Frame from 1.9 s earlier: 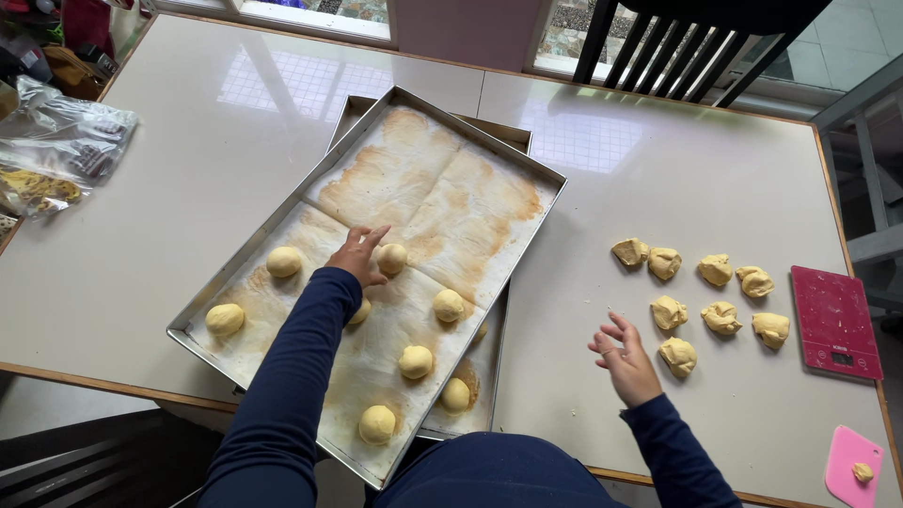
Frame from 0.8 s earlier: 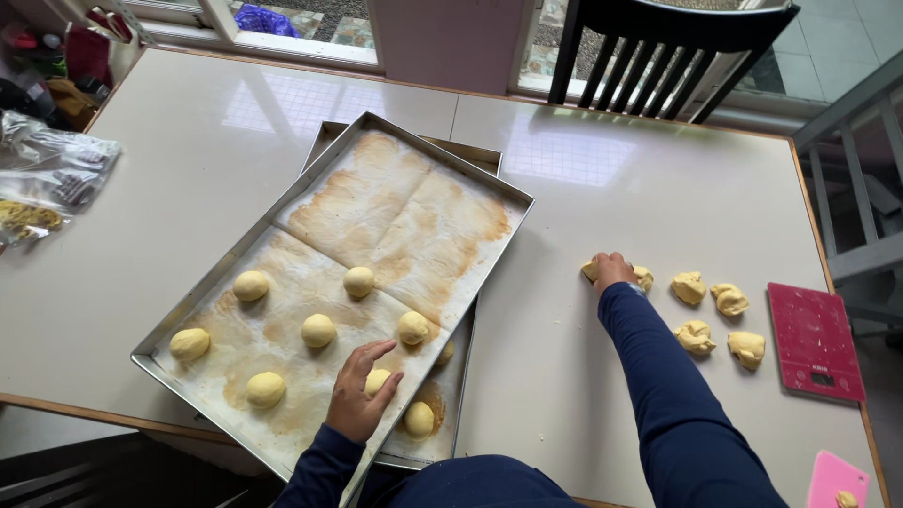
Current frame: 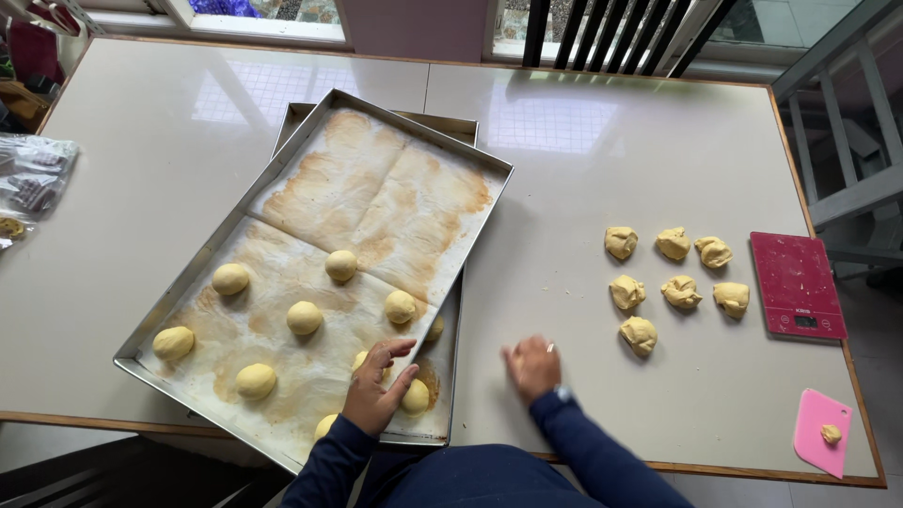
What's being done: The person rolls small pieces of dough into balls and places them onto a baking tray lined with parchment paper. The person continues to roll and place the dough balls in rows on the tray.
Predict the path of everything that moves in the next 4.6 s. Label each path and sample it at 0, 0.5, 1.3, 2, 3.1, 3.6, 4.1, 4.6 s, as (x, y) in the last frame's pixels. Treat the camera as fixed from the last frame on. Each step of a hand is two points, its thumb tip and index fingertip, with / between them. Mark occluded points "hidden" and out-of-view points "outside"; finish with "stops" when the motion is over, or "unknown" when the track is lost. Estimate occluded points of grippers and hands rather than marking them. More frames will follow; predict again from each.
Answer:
yellow dough piece: hidden hidden hidden (536, 339) (470, 370) (461, 362) (451, 362) (413, 346)
left hand: (414, 368)/(413, 344) (414, 375)/(413, 351) (407, 378)/(407, 357) (422, 383)/(424, 363) (442, 343)/(487, 342) (448, 349)/(465, 328) (460, 362)/(461, 318) (383, 312)/(418, 309)
right hand: (504, 348)/(517, 355) (494, 345)/(509, 354) (542, 335)/(557, 336) (515, 334)/(538, 321) (459, 393)/(475, 334) (485, 349)/(465, 337) (450, 372)/(438, 335) (425, 357)/(415, 334)

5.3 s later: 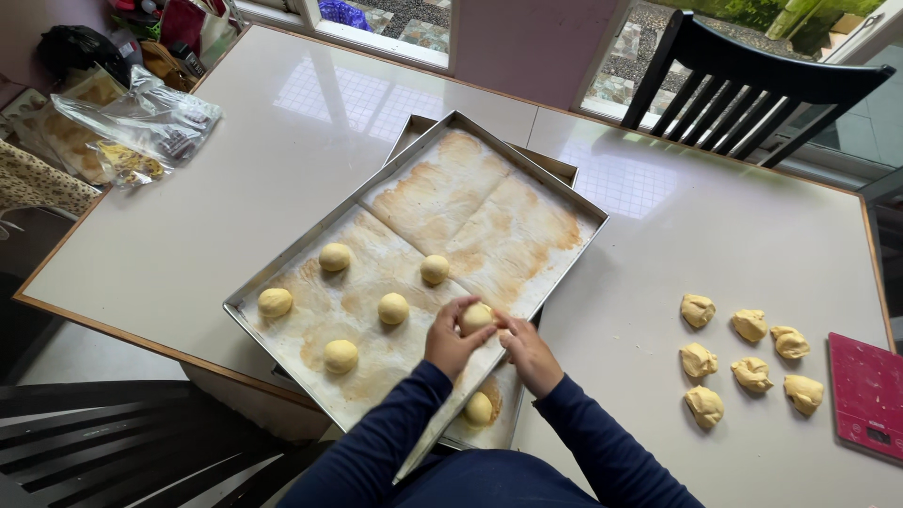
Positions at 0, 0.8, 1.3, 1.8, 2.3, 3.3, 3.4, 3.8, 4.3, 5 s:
yellow dough piece: (476, 319) (379, 224) (382, 220) (390, 218) stops
yellow dough piece: (703, 406) (703, 406) (705, 401) (641, 407) (586, 400) hidden hidden hidden hidden (611, 385)
left hand: (497, 330)/(475, 296) (367, 196)/(366, 194) (380, 218)/(373, 207) (401, 299)/(410, 293) (417, 322)/(428, 318) (436, 331)/(447, 329) (444, 328)/(457, 326) (455, 326)/(467, 324) (457, 336)/(468, 333) (553, 378)/(561, 383)
right hand: (501, 335)/(497, 310) (597, 380)/(600, 362) (694, 401)/(717, 400) (621, 418)/(639, 410) (566, 383)/(578, 398) (579, 360)/(591, 376) (566, 401)/(575, 409) (572, 363)/(584, 376) (578, 363)/(587, 375) (611, 385)/(611, 388)

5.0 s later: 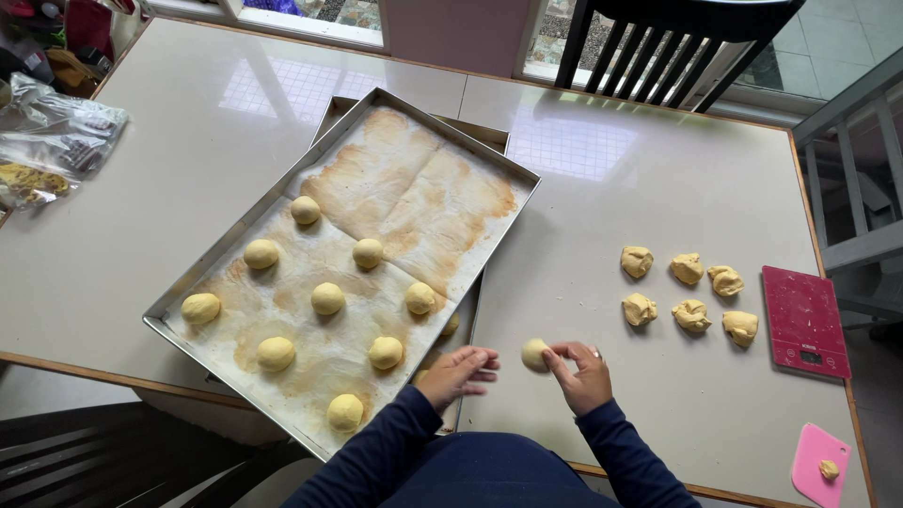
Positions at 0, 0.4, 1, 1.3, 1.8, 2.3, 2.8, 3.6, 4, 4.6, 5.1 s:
yellow dough piece: (535, 354) (512, 350) (517, 353) (508, 345) (507, 346) (487, 341) (485, 338) (485, 334) (498, 317) (485, 344) (448, 253)
left hand: (485, 355)/(496, 359) (495, 337)/(522, 345) (502, 341)/(529, 338) (498, 339)/(503, 321) (512, 348)/(510, 315) (470, 302)/(493, 315) (464, 305)/(499, 316) (450, 311)/(486, 299) (474, 346)/(463, 295) (481, 370)/(499, 323) (453, 273)/(443, 233)
right hand: (546, 354)/(548, 356) (507, 368)/(519, 359) (517, 362)/(517, 346) (530, 341)/(514, 338) (503, 360)/(508, 321) (492, 354)/(492, 326) (493, 346)/(487, 337) (496, 345)/(501, 310) (525, 324)/(512, 310) (483, 368)/(497, 317) (545, 357)/(553, 334)

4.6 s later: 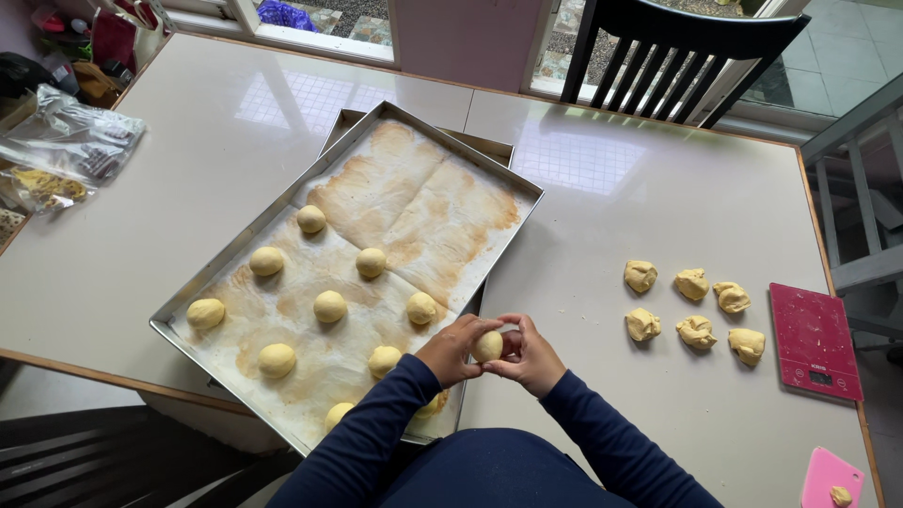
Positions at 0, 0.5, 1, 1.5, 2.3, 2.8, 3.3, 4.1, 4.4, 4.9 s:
yellow dough piece: (487, 346) (453, 256) (458, 246) (459, 250) (465, 246) stops
yellow dough piece: (642, 325) (642, 325) (642, 325) (642, 325) (638, 322) (567, 344) (569, 359) (574, 384) (546, 373) (562, 363)
left hand: (482, 372)/(501, 325) (458, 277)/(448, 237) (470, 262)/(454, 237) (460, 249)/(450, 232) (408, 255)/(413, 246) (372, 307)/(385, 300) (369, 315)/(382, 310) (398, 308)/(408, 303) (412, 302)/(423, 298) (427, 302)/(436, 297)
right hand: (484, 370)/(499, 320) (547, 361)/(556, 339) (576, 373)/(576, 360) (580, 370)/(580, 359) (633, 318)/(637, 309) (559, 328)/(572, 337) (559, 329)/(573, 338) (561, 385)/(582, 374) (532, 361)/(543, 373) (548, 348)/(563, 341)

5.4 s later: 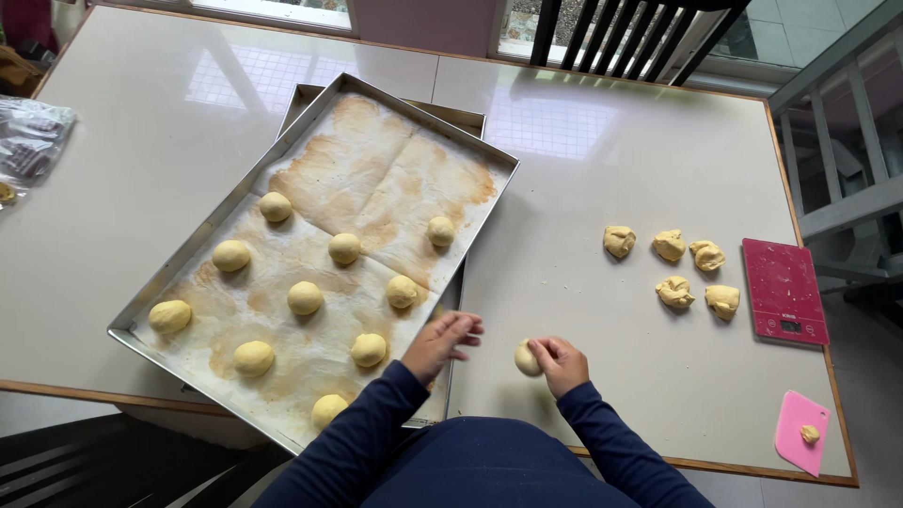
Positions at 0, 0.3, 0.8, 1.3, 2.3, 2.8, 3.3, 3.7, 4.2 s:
yellow dough piece: (529, 357) (485, 342) (472, 340) (479, 323) (454, 324) (453, 308) (455, 278) (441, 288) (380, 201)
left hand: (468, 319)/(479, 318) (475, 307)/(503, 318) (458, 304)/(471, 282) (469, 311)/(485, 293) (435, 287)/(468, 296) (447, 293)/(461, 282) (460, 322)/(453, 280) (458, 297)/(448, 271) (397, 213)/(379, 199)
right hand: (527, 343)/(529, 345) (490, 345)/(491, 321) (476, 343)/(481, 327) (487, 330)/(484, 319) (454, 335)/(456, 319) (459, 316)/(459, 289) (460, 300)/(465, 266) (443, 307)/(458, 258) (519, 321)/(539, 282)

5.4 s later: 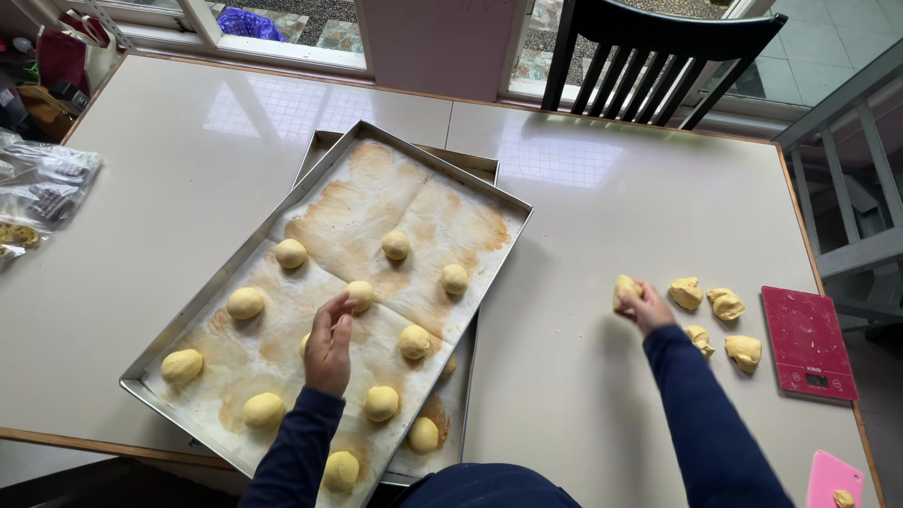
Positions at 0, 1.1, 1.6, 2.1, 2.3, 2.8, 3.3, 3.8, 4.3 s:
yellow dough piece: (625, 294) hidden hidden hidden (569, 408) (579, 417) (559, 413) (529, 393) (520, 406)
left hand: (344, 317)/(343, 293) (366, 387)/(370, 370) (374, 385)/(381, 367) (393, 379)/(401, 364) (388, 381)/(396, 367) (394, 386)/(403, 371) (425, 392)/(434, 377) (491, 387)/(519, 393) (508, 389)/(520, 381)
right hand: (614, 291)/(625, 277) (511, 391)/(528, 399) (512, 379)/(527, 391) (516, 375)/(531, 386) (555, 408)/(570, 396) (566, 419)/(590, 403) (551, 418)/(585, 387) (547, 381)/(543, 390) (516, 415)/(532, 400)

